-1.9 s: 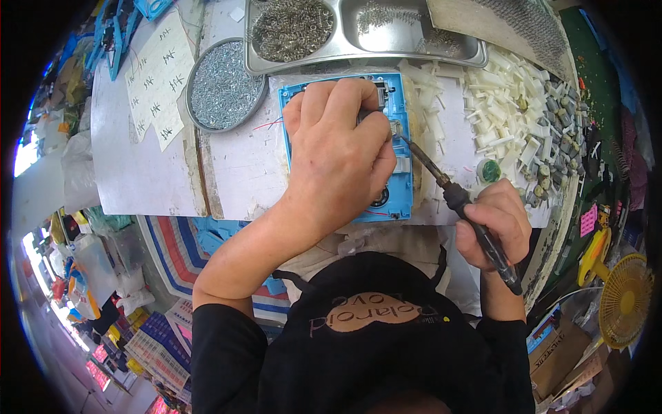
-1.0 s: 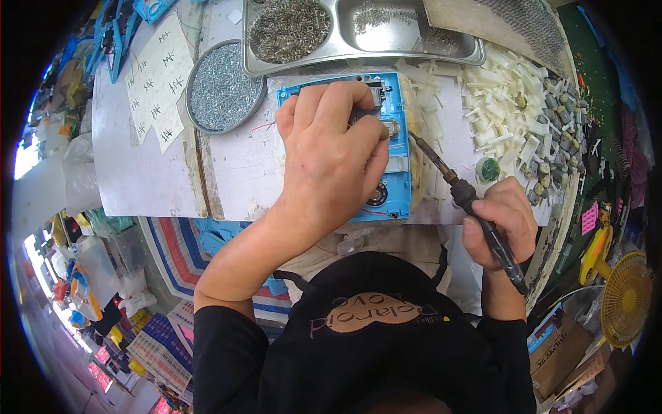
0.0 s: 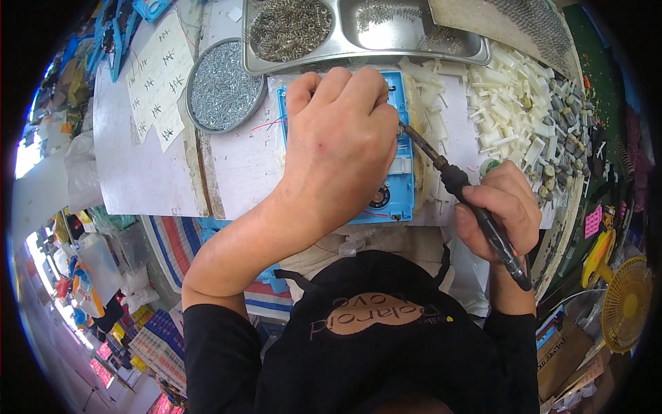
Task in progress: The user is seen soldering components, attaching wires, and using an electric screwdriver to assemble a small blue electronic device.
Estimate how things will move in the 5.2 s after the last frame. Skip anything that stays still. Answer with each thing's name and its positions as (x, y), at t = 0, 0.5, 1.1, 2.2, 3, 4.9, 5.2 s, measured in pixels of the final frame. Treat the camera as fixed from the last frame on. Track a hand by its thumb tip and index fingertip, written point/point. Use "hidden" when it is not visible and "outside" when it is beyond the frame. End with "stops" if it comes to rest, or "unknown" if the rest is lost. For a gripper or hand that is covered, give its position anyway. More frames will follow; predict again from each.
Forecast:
black soldering iron: (456, 181) (461, 187) (456, 185) (486, 181) (489, 184) (396, 72) (394, 72)
thin red wire: (270, 123) (270, 123) (270, 123) (291, 123) (306, 122) (345, 121) (346, 123)
left hand: (378, 132)/(382, 127) (376, 131)/(380, 126) (378, 132)/(378, 129) (289, 127)/(279, 121) (295, 136)/(290, 128) (342, 128)/(339, 123) (344, 131)/(342, 125)
right hand: (455, 199)/(469, 187) (460, 204)/(475, 193) (456, 200)/(470, 190) (486, 205)/(507, 187) (488, 208)/(509, 191) (372, 120)/(368, 68) (370, 119)/(366, 71)

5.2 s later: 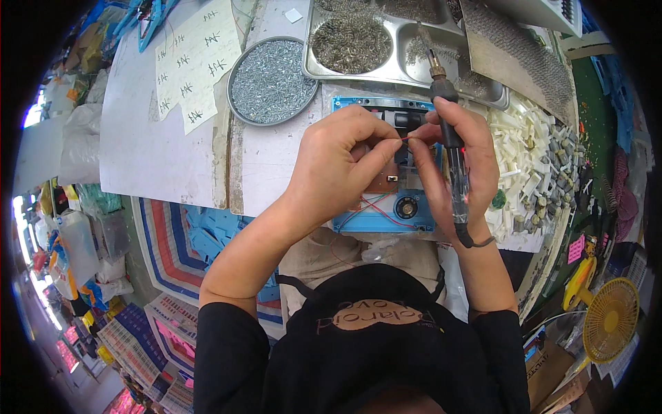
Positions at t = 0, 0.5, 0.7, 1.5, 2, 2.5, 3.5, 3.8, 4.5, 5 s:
black soldering iron: (447, 107) (489, 169) (468, 193) (449, 187) (457, 190) (462, 182) (453, 176) (458, 181) (454, 179) (451, 176)
thin red wire: (402, 140) (391, 138) (387, 138) stops
right hand: (415, 140)/(432, 101) (467, 195)/(492, 171) (461, 208)/(480, 187) (443, 199)/(450, 187) (450, 205)/(460, 189) (459, 198)/(468, 176) (452, 193)/(461, 170) (456, 198)/(466, 175) (453, 195)/(461, 173) (451, 191)/(459, 169)

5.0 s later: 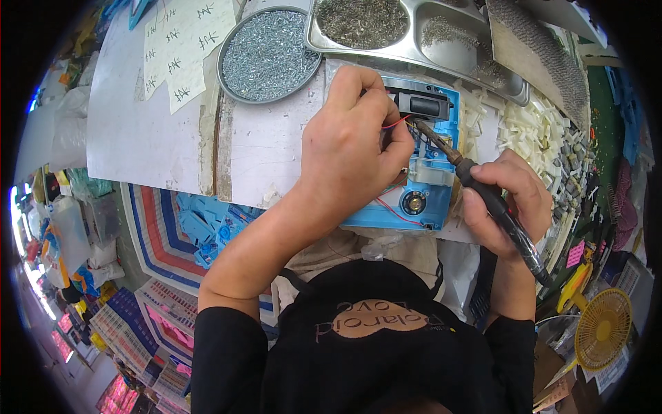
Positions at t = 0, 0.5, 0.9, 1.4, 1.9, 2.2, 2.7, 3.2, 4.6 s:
black soldering iron: (469, 173) (472, 178) (484, 185) (500, 187) (525, 202) (528, 211) (475, 143) (476, 150) (483, 236)
thin red wire: (395, 122) (396, 122) (394, 122) (393, 122) (382, 114) stops
thin white wire: hidden hidden hidden hidden hidden hidden (429, 157) (429, 157) (419, 191)
left hand: (394, 125)/(390, 119) (396, 123)/(389, 119) (394, 125)/(388, 120) (396, 127)/(387, 118) (431, 170)/(431, 165) (428, 175)/(420, 173) (415, 165)/(414, 157) (416, 162)/(415, 154) (402, 186)/(409, 180)
right hand: (466, 189)/(478, 166) (468, 195)/(481, 172) (478, 204)/(495, 181) (492, 205)/(511, 182) (517, 218)/(540, 201) (520, 226)/(542, 210) (453, 177)/(477, 133) (455, 175)/(480, 140) (483, 251)/(490, 230)

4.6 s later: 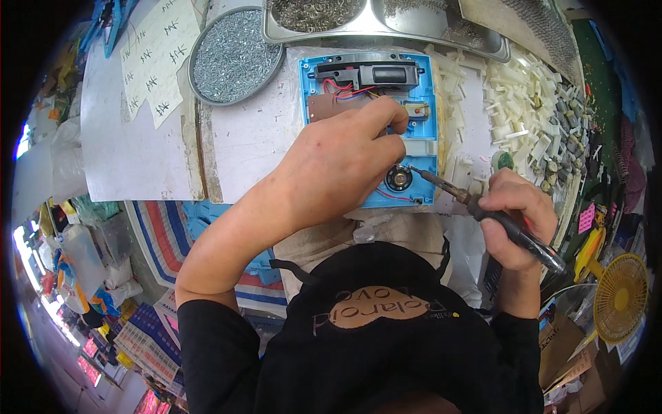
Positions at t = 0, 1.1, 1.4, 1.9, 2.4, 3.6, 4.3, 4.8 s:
black soldering iron: (479, 206) (475, 206) (480, 206) (483, 203) (482, 204) (481, 205) (515, 205) (620, 274)
left hand: (386, 163)/(391, 155) (382, 165)/(391, 159) (376, 167)/(386, 159) (375, 164)/(393, 151) (372, 169)/(392, 161) (377, 174)/(388, 164) (387, 193)/(405, 179) (313, 150)/(301, 128)
right hand: (482, 223)/(486, 199) (477, 223)/(482, 200) (480, 224)/(487, 200) (484, 222)/(491, 197) (481, 221)/(489, 197) (482, 224)/(496, 202) (515, 222)/(530, 199) (623, 276)/(623, 277)

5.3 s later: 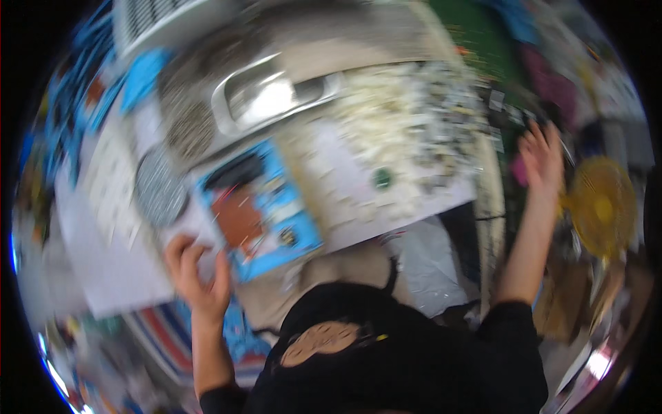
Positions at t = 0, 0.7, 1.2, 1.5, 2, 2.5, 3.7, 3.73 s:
left hand: (217, 252)/(207, 245) (269, 211)/(268, 193) (272, 201)/(270, 181) (268, 196)/(258, 188) (270, 182)/(258, 172) (260, 190)/(260, 172) (271, 225)/(270, 194) (271, 226)/(269, 196)
right hand: (547, 131)/(537, 122) (292, 181)/(308, 173) (292, 191)/(298, 184) (294, 189)/(304, 183) (352, 188)/(354, 170) (438, 149)/(442, 140) (455, 7)/outside (451, 9)/outside

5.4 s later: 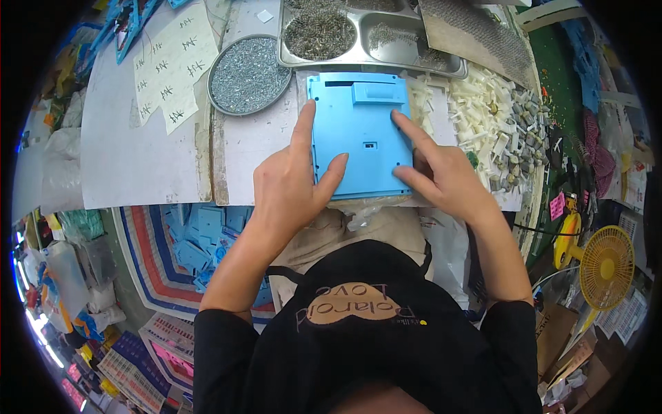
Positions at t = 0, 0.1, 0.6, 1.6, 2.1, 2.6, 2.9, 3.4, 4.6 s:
small silver screw: hidden hidden hidden hidden hidden hidden hidden (397, 135) (383, 147)
left hand: (341, 159)/(303, 104) (338, 170)/(303, 122) (332, 209)/(312, 130) (259, 98)/(249, 80) (241, 85)/(234, 85) (228, 86)/(223, 83) (225, 83)/(220, 88) (378, 140)/(379, 136) (375, 151)/(374, 149)
right hand: (396, 177)/(399, 113) (399, 184)/(397, 115) (412, 192)/(393, 118) (417, 190)/(394, 129) (253, 81)/(260, 76) (230, 88)/(233, 84) (256, 52)/(260, 45) (413, 108)/(404, 105) (387, 155)/(393, 139)

